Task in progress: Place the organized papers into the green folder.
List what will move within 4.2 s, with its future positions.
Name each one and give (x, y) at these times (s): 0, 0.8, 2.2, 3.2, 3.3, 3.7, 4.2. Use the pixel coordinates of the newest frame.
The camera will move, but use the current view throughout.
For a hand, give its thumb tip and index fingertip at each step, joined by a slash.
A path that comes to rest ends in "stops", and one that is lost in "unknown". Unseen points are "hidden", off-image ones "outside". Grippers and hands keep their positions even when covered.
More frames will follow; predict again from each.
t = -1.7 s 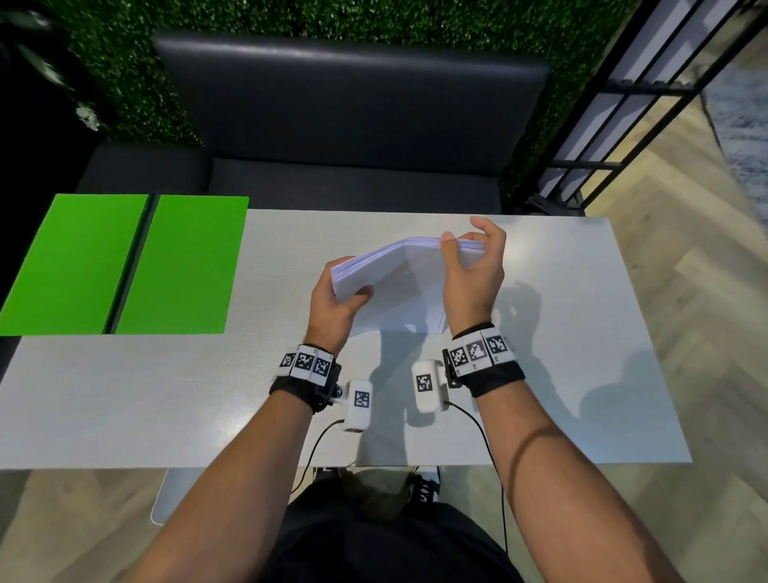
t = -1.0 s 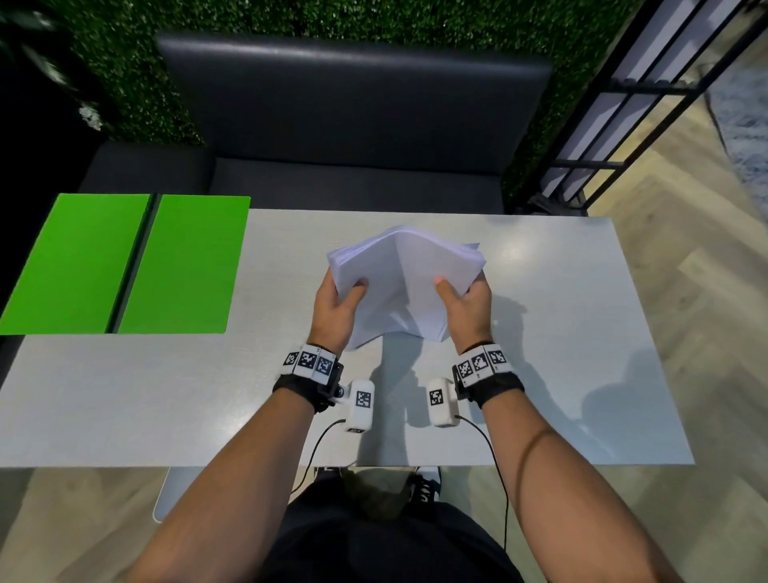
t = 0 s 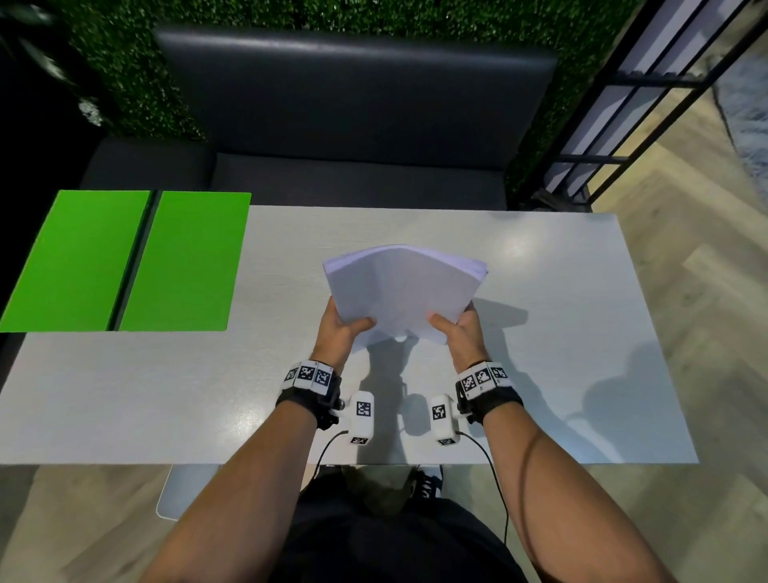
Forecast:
stack of white papers: (403, 291) (384, 310) (395, 319) (409, 321) (408, 322) (405, 305) (400, 327)
left hand: (377, 325)/(362, 296) (360, 291)/(348, 284) (338, 347)/(331, 336) (384, 324)/(385, 288) (382, 315)/(388, 300) (360, 311)/(361, 305) (361, 337)/(348, 306)
right hand: (430, 320)/(440, 293) (418, 307)/(429, 301) (453, 334)/(457, 323) (465, 292)/(445, 291) (456, 291)/(444, 288) (442, 307)/(450, 293) (434, 326)/(456, 298)

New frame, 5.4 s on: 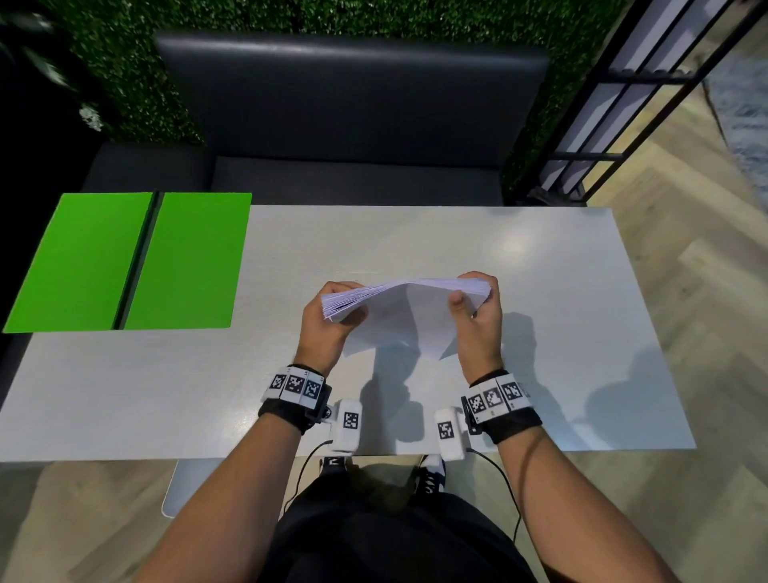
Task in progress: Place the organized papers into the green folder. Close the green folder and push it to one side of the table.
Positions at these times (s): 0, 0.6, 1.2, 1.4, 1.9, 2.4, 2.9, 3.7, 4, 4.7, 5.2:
stack of white papers: (406, 313) (405, 296) (384, 334) (403, 341) (414, 336) (403, 323) (372, 323) (312, 321) stops
green folder with black spine: (137, 260) (137, 260) (137, 260) (137, 260) (172, 281) (258, 334) (258, 333) (258, 333) (258, 333) (259, 333) (253, 324)
left hand: (364, 312)/(355, 297) (363, 309)/(360, 292) (336, 317)/(330, 318) (244, 321)/(236, 306) (277, 361)/(266, 341) (367, 394)/(362, 380) (343, 361)/(336, 342) (284, 349)/(264, 340) (288, 346)/(265, 333) (188, 399)/(134, 418) (97, 353)/(119, 367)
right hand: (453, 283)/(463, 280) (436, 307)/(441, 290) (417, 350)/(418, 321) (422, 353)/(422, 325) (434, 347)/(431, 319) (429, 336)/(423, 305) (402, 327)/(407, 302) (364, 348)/(362, 330) (366, 348)/(361, 323) (363, 361)/(376, 340) (366, 355)/(373, 350)

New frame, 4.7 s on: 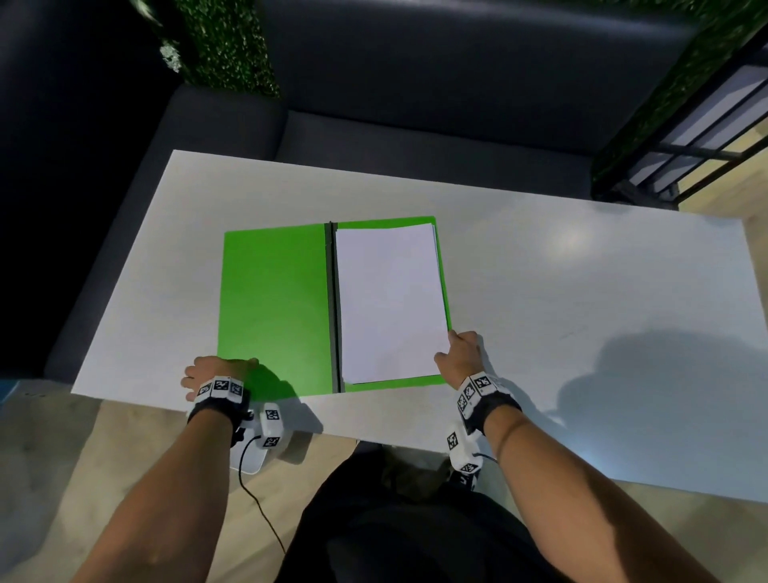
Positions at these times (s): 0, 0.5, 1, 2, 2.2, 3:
green folder with black spine: (332, 307) (335, 299) (397, 297) (327, 281) (268, 256) (226, 229)
left hand: (261, 364)/(210, 375) (198, 315)/(217, 331) (396, 350)/(401, 337) (387, 351)/(366, 316) (324, 325)/(309, 292) (260, 285)/(263, 263)
right hand: (443, 354)/(455, 333) (446, 349)/(451, 342) (465, 326)/(453, 340) (463, 364)/(455, 356) (466, 398)/(459, 392) (506, 458)/(525, 405)

